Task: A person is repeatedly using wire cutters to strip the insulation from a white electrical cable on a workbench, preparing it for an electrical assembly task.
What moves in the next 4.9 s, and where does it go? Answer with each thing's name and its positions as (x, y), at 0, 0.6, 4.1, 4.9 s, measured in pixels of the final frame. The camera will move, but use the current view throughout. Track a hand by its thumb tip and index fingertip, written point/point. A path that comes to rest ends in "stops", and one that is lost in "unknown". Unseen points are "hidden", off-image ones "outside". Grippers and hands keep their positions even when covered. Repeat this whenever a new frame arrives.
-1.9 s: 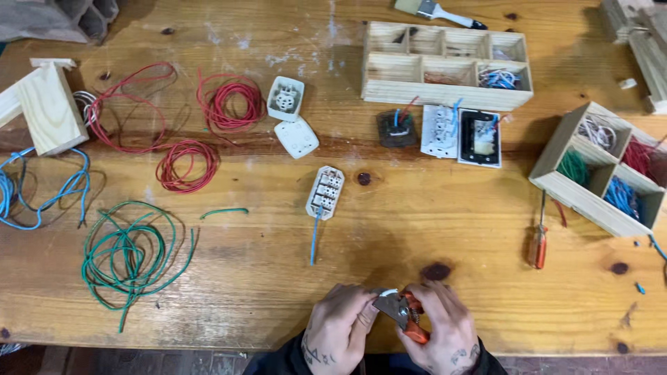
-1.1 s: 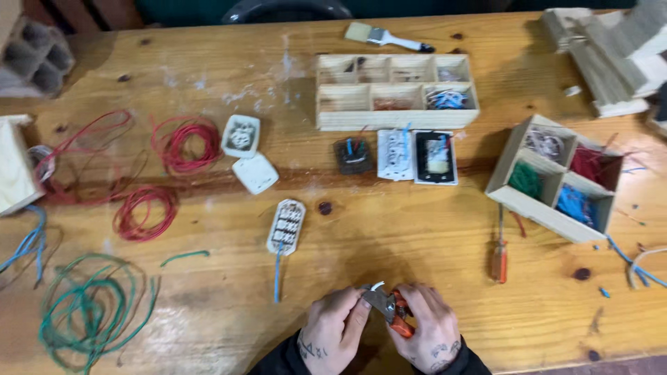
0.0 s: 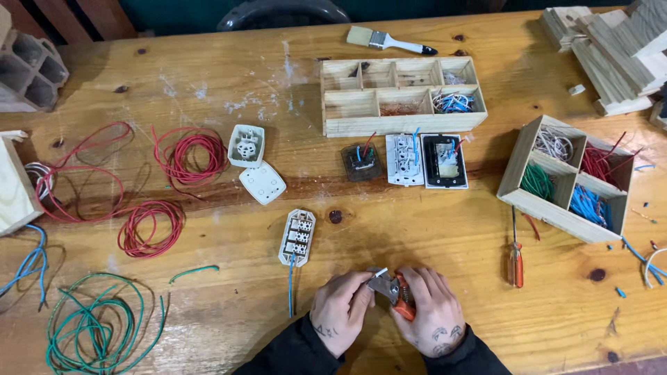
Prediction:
orange-handled cutters: (396, 292) (394, 297) hidden (432, 372)
coil of white wire: (41, 180) (41, 180) outside (317, 279)
left hand: (369, 286)/(378, 274) (369, 285)/(378, 293) (31, 239)/(42, 221) (275, 262)/(290, 266)

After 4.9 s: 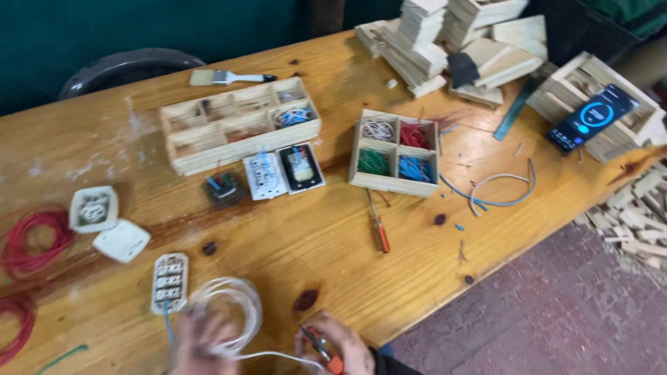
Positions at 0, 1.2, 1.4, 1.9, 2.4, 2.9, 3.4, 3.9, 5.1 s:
orange-handled cutters: (325, 352) (489, 151) (515, 140) (322, 260) (305, 302) (286, 312) (277, 323) (283, 318) (257, 271)
coil of white wire: (225, 316) outside stops
length of white cable: (490, 179) (488, 177) (488, 177) (236, 257) (121, 299) (180, 268) (161, 290) (165, 284) (130, 366)
left hand: (179, 316)/(199, 314) (158, 364)/(172, 353) (207, 361)/(221, 354) (297, 310)/(305, 292) (235, 328)/(249, 316) (238, 321)/(256, 321) (238, 325)/(251, 332) (241, 323)/(258, 312) (222, 367)/(233, 355)
right hand: (307, 354)/(305, 332) (475, 169)/(489, 167) (503, 152)/(513, 153) (301, 265)/(305, 255) (298, 304)/(297, 284) (296, 323)/(284, 293) (281, 334)/(272, 305) (287, 330)/(285, 304) (257, 289)/(252, 251)

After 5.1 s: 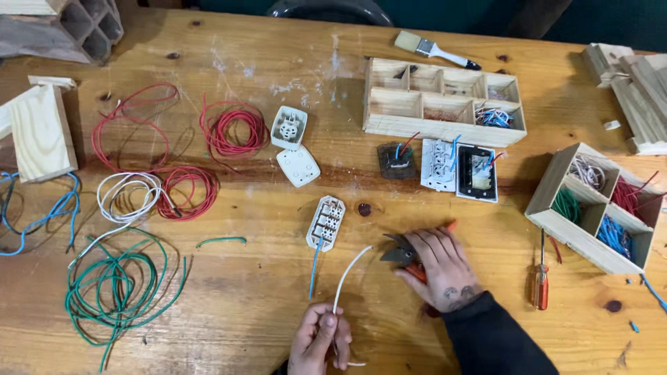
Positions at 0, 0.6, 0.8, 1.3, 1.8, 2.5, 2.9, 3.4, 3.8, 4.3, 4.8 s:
orange-handled cutters: (413, 258) (423, 246) stops
length of white cable: (337, 300) (335, 296) (329, 290) (336, 288) (330, 286) (332, 273) (332, 266) (332, 268) (342, 283) (380, 290) (366, 291)
left hand: (332, 319)/(340, 314) (330, 316)/(341, 309) (324, 311)/(335, 305) (325, 315)/(344, 311) (327, 315)/(312, 330) (327, 306)/(314, 322) (329, 302)/(316, 320) (328, 300)/(315, 317) (336, 316)/(323, 315) (377, 321)/(371, 311) (366, 319)/(369, 312)
right hand: (394, 272)/(407, 234) (360, 252)/(359, 240) (367, 249)/(366, 238) (355, 217)/(346, 237) (343, 220)/(352, 238) (348, 207)/(348, 230) (344, 203)/(356, 226) (344, 202)/(347, 224) (375, 222)/(365, 241) (409, 242)/(392, 254) (422, 301)/(435, 220)

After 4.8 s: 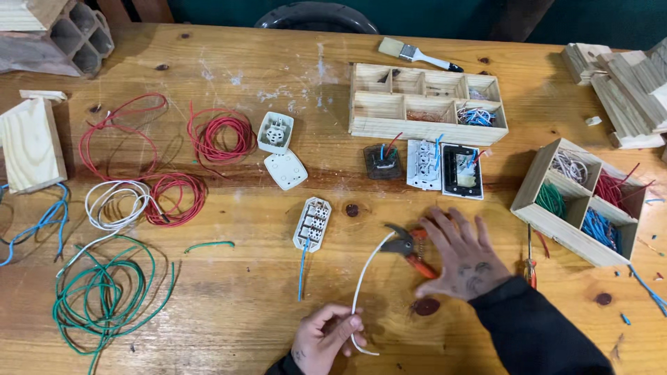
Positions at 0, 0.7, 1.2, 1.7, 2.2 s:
orange-handled cutters: (413, 246) (402, 320) (392, 331) (393, 331) (406, 352)
length of white cable: (356, 292) (348, 279) (368, 286) (373, 272) (375, 301)
left hand: (357, 320)/(360, 313) (342, 308)/(354, 303) (349, 310)/(353, 318) (363, 313)/(355, 293) (380, 350)/(387, 301)
right hand: (413, 301)/(422, 219) (408, 337)/(404, 301) (398, 347)/(391, 315) (392, 347)/(389, 323) (396, 364)/(396, 361)

